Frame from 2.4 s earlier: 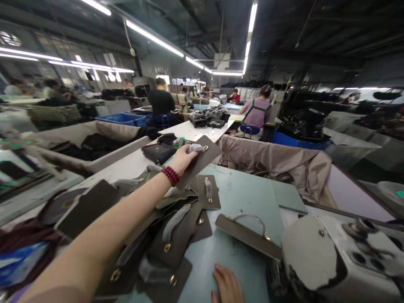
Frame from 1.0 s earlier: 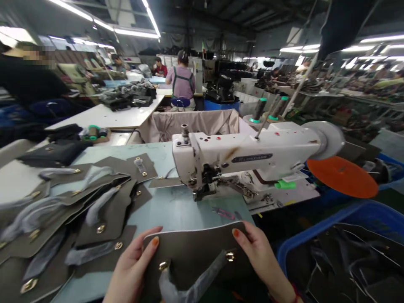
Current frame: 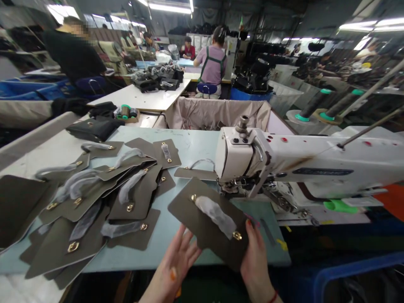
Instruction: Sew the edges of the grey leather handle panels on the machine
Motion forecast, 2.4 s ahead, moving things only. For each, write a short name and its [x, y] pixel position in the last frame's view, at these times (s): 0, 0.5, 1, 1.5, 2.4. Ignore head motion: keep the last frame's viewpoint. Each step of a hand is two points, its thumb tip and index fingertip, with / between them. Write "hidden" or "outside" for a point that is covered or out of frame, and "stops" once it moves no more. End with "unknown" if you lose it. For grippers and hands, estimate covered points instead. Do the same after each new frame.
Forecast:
grey leather panel with wrapped handle: [211, 221] [194, 183] [202, 181] [200, 179] [196, 183]
left hand: [174, 255]/[186, 223] [197, 199]/[192, 187] [206, 188]/[202, 178] [208, 198]/[203, 206] [205, 193]/[199, 201]
right hand: [245, 224]/[240, 218] [221, 204]/[218, 217] [223, 196]/[218, 208] [221, 197]/[215, 209] [219, 193]/[211, 203]

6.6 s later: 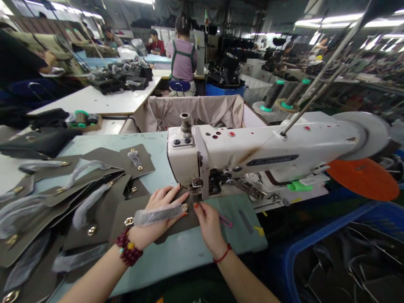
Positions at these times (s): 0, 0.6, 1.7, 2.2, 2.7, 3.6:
grey leather panel with wrapped handle: [157, 217] [158, 211] [159, 206] [162, 202] [164, 199] [166, 203]
left hand: [183, 210]/[186, 196] [184, 202]/[185, 193] [188, 198]/[184, 198] unknown
right hand: [196, 203]/[196, 216] [195, 196]/[193, 208] [197, 204]/[192, 217] [196, 201]/[193, 218] [195, 194]/[193, 209] [197, 197]/[195, 210]

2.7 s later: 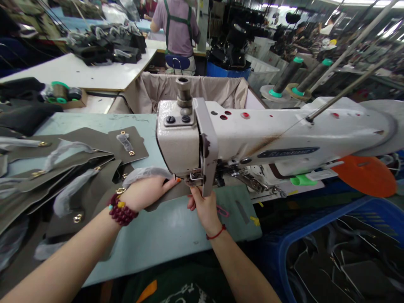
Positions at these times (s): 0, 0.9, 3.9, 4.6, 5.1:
grey leather panel with wrapped handle: [158, 189] [160, 192] [168, 221] [187, 225] [188, 236]
right hand: [192, 184]/[189, 200] [194, 187]/[191, 201] [183, 189]/[184, 201] [193, 211]/[193, 219] [196, 215]/[196, 228]

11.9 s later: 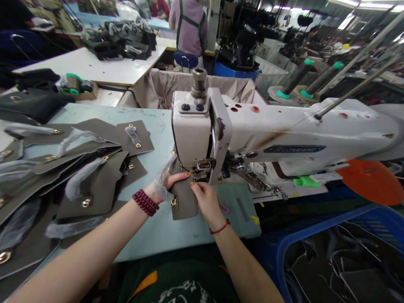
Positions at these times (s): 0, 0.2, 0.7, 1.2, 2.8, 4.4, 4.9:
grey leather panel with wrapped handle: [183, 194] [184, 191] [184, 186] [183, 183] [186, 191] [174, 175] [168, 172]

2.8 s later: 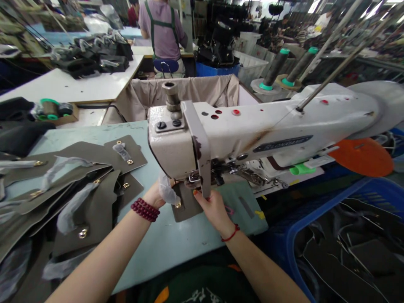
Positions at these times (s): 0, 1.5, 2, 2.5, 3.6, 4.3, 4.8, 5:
grey leather panel with wrapped handle: [186, 200] [170, 187] [164, 185] [165, 192] [154, 208] [161, 201] [164, 195] [160, 192]
right hand: [195, 192]/[197, 203] [193, 188]/[189, 198] [194, 196]/[190, 207] [192, 189]/[191, 204] [196, 202]/[193, 208] [196, 196]/[193, 211] [193, 187]/[189, 200] [193, 184]/[186, 195]

